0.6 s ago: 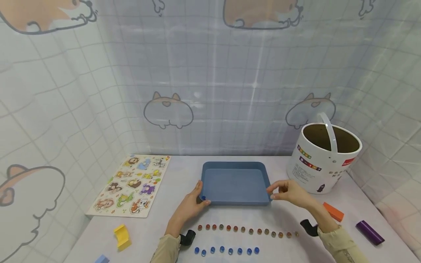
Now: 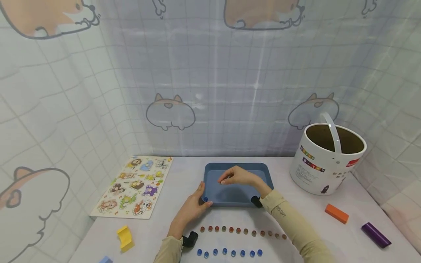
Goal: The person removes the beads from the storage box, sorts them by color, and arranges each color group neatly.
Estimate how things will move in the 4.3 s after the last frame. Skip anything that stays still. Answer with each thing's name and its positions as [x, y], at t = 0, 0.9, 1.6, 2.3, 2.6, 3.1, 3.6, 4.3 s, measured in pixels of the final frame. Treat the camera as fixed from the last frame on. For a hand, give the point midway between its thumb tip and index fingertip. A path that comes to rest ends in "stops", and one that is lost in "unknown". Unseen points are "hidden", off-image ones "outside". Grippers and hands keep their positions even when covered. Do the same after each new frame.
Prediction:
blue glass bead: [206, 199] hidden [206, 197] [213, 188] [216, 184] [239, 189] [268, 214] [271, 255]
right hand: [215, 184] [202, 195] [203, 200] [203, 201] [210, 186] [234, 191] [263, 216] [266, 260]

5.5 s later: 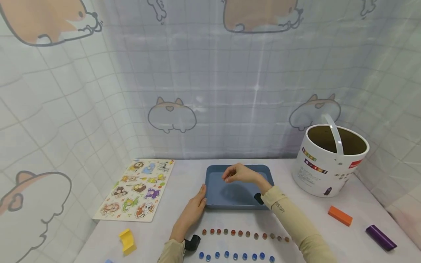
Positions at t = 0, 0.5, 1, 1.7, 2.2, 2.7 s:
blue glass bead: hidden hidden hidden [219, 181] [246, 184] [271, 208]
right hand: [218, 183] [208, 204] [204, 205] [214, 184] [240, 186] [266, 212]

